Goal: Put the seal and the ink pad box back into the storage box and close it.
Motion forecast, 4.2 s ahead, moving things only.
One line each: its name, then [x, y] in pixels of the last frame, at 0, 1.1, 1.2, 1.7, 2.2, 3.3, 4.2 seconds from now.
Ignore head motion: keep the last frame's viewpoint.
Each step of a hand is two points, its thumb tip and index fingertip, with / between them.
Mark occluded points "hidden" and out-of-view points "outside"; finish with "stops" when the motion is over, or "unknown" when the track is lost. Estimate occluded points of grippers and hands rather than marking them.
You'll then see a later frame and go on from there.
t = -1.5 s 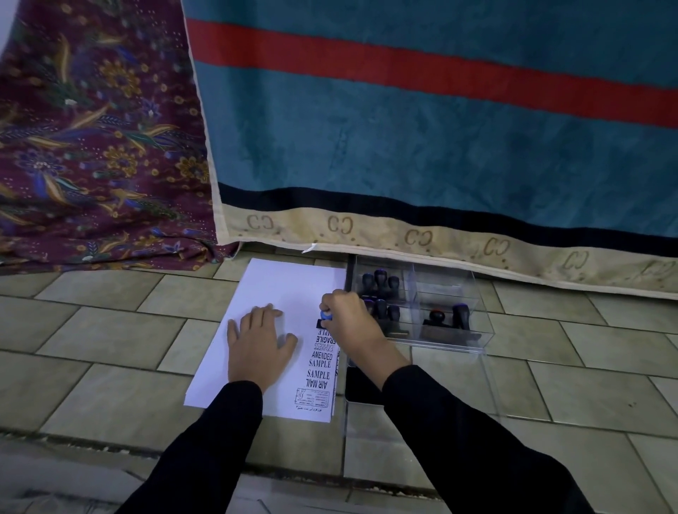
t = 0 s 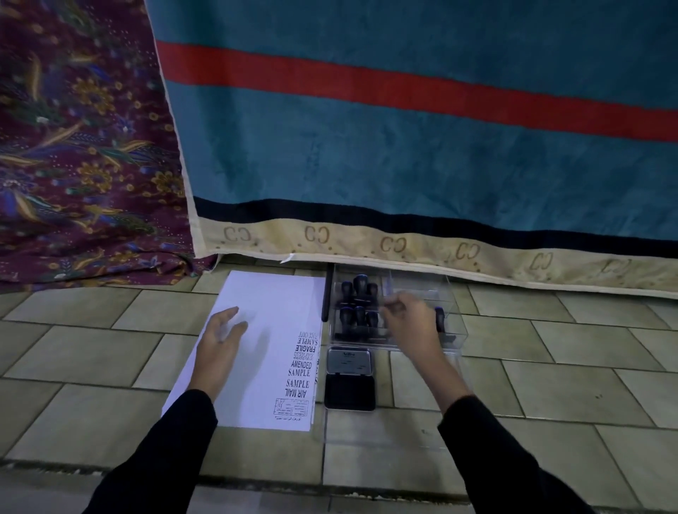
black ink pad box with white lid: [350, 388] [351, 387] [350, 386] [349, 386] [356, 365] [409, 296] [415, 301]
left hand: [245, 323]/[244, 307] [354, 416]/[330, 334] [349, 414]/[329, 333] [291, 333]/[282, 320] [289, 339]/[280, 324] [289, 340]/[281, 325] [323, 379]/[311, 387]
right hand: [382, 308]/[382, 304] [366, 388]/[369, 377] [366, 397]/[368, 382] [347, 399]/[346, 365] [361, 383]/[355, 356] [420, 306]/[416, 296] [465, 387]/[476, 396]

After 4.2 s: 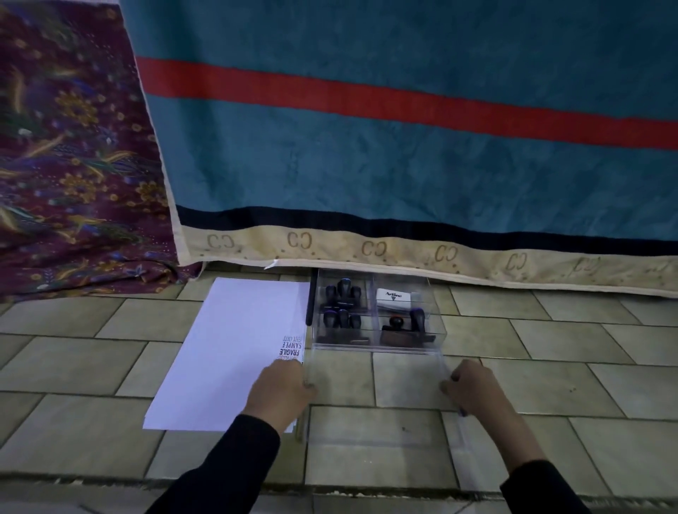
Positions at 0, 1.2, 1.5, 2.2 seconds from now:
clear plastic storage box lid: [380, 395] [376, 308] stops
left hand: [306, 381]/[294, 389] [314, 308]/[318, 304] [312, 315]/[316, 313] [314, 313]/[316, 314]
right hand: [445, 384]/[455, 393] [437, 312]/[424, 305] [441, 322]/[431, 313] [441, 316]/[436, 310]

